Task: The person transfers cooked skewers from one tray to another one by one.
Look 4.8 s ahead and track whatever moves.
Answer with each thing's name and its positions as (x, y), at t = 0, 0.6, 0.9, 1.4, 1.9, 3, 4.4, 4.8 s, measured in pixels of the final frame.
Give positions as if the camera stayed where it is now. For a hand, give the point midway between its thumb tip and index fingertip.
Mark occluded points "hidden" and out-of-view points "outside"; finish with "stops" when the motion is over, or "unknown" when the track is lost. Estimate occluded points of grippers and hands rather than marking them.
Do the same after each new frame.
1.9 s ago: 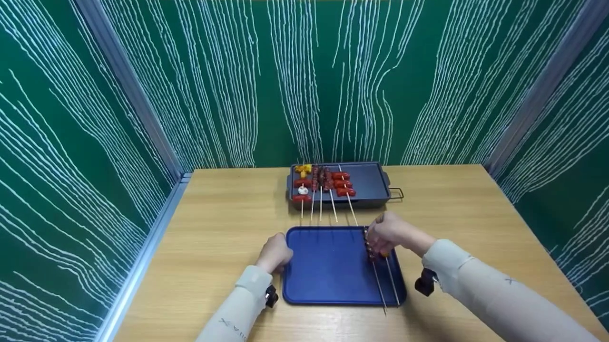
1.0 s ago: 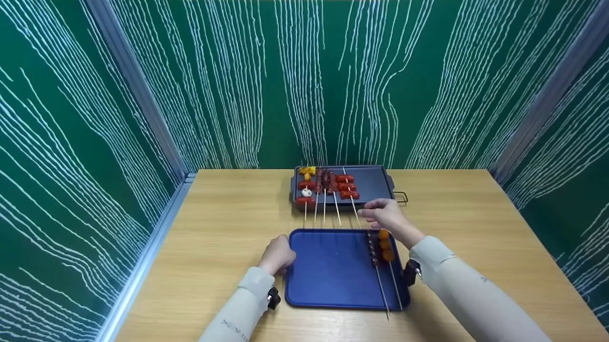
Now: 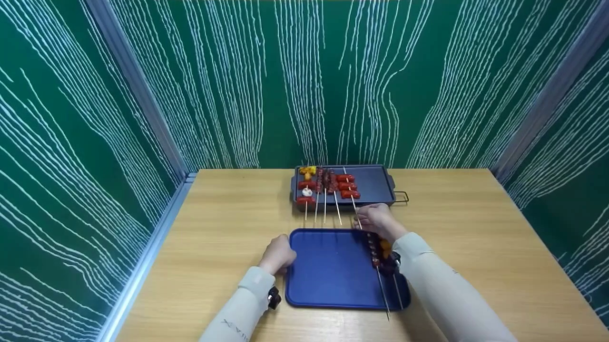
red sausage skewer: (349, 190) (350, 190) (350, 190) (354, 187) (359, 183) (361, 189) (364, 212) (368, 222)
right hand: (367, 211) (365, 212) (365, 211) (367, 208) (372, 205) (378, 214) (383, 242) (384, 254)

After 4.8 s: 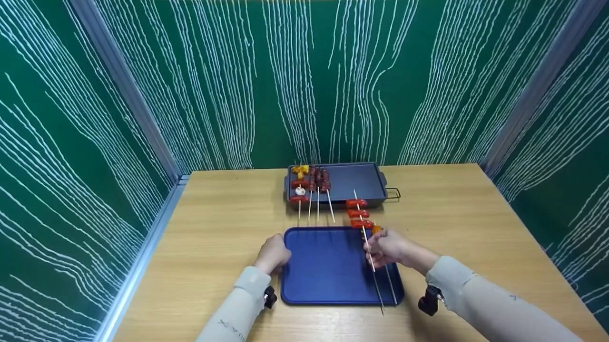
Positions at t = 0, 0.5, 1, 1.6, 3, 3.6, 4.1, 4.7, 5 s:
red sausage skewer: (361, 219) (356, 239) (355, 249) stops
right hand: (377, 249) (375, 267) (372, 276) (369, 280) (364, 236) (358, 209) (350, 204) (344, 206) (341, 208)

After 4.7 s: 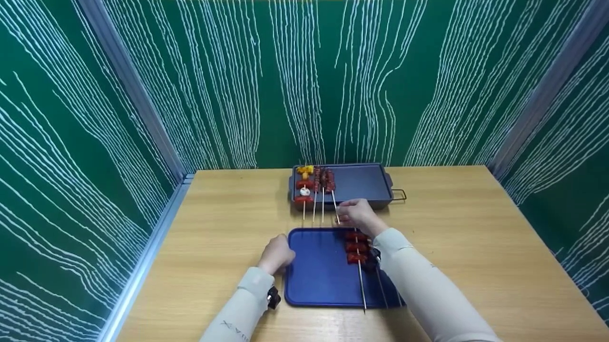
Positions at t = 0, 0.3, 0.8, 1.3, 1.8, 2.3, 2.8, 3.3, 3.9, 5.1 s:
red meat chunk skewer: (332, 188) (332, 188) (332, 187) (336, 186) (341, 184) (348, 182) (350, 182) (350, 179) (353, 180) (344, 219)
right hand: (349, 208) (346, 209) (345, 211) (350, 209) (355, 207) (362, 208) (366, 207) (366, 207) (368, 211) (363, 257)

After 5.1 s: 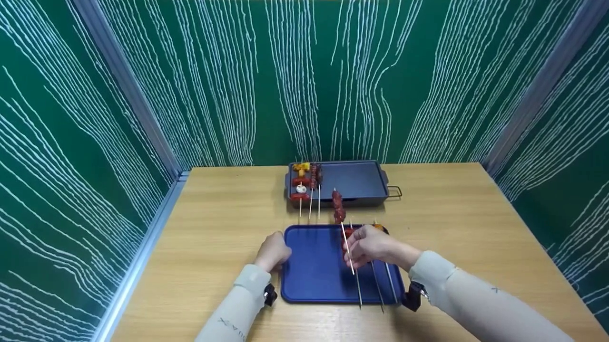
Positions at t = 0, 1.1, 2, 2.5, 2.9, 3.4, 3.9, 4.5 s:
red meat chunk skewer: (341, 216) (338, 249) stops
left hand: (296, 245) (296, 247) (296, 246) (297, 246) (297, 247) (297, 247) (296, 245) (294, 219)
right hand: (359, 253) (357, 282) (352, 284) (356, 277) (369, 257) (393, 244) (410, 249) (407, 254)

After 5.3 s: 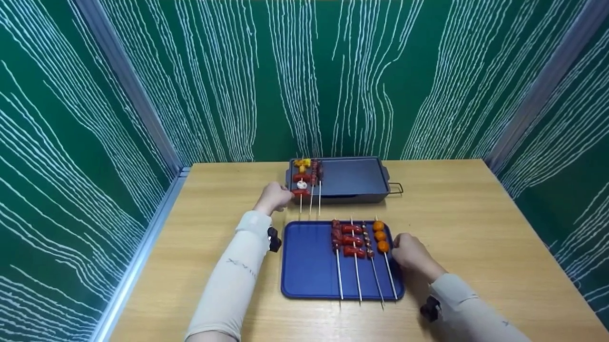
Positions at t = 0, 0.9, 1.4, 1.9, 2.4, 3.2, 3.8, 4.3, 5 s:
mixed pepper, mushroom and sausage skewer: (302, 182) (302, 182) (302, 182) (302, 183) (302, 181) (300, 178) (295, 185) (293, 197) (291, 216)
left hand: (300, 195) (310, 201) (315, 199) (318, 200) (318, 199) (316, 199) (309, 208) (307, 223) (307, 246)

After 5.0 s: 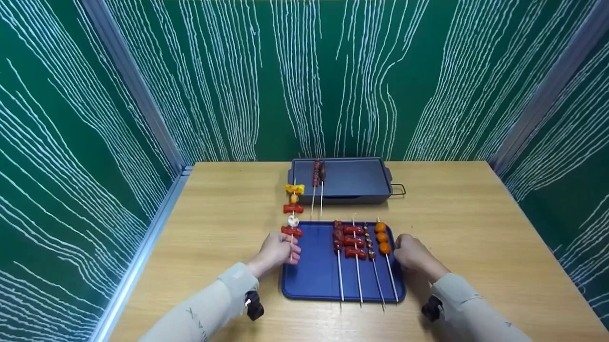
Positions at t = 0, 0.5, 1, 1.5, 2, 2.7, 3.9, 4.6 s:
mixed pepper, mushroom and sausage skewer: (293, 217) (296, 234) (307, 246) (321, 252) stops
left hand: (309, 246) (312, 265) (323, 278) (335, 282) (339, 279) (338, 287) (339, 253) (325, 205)

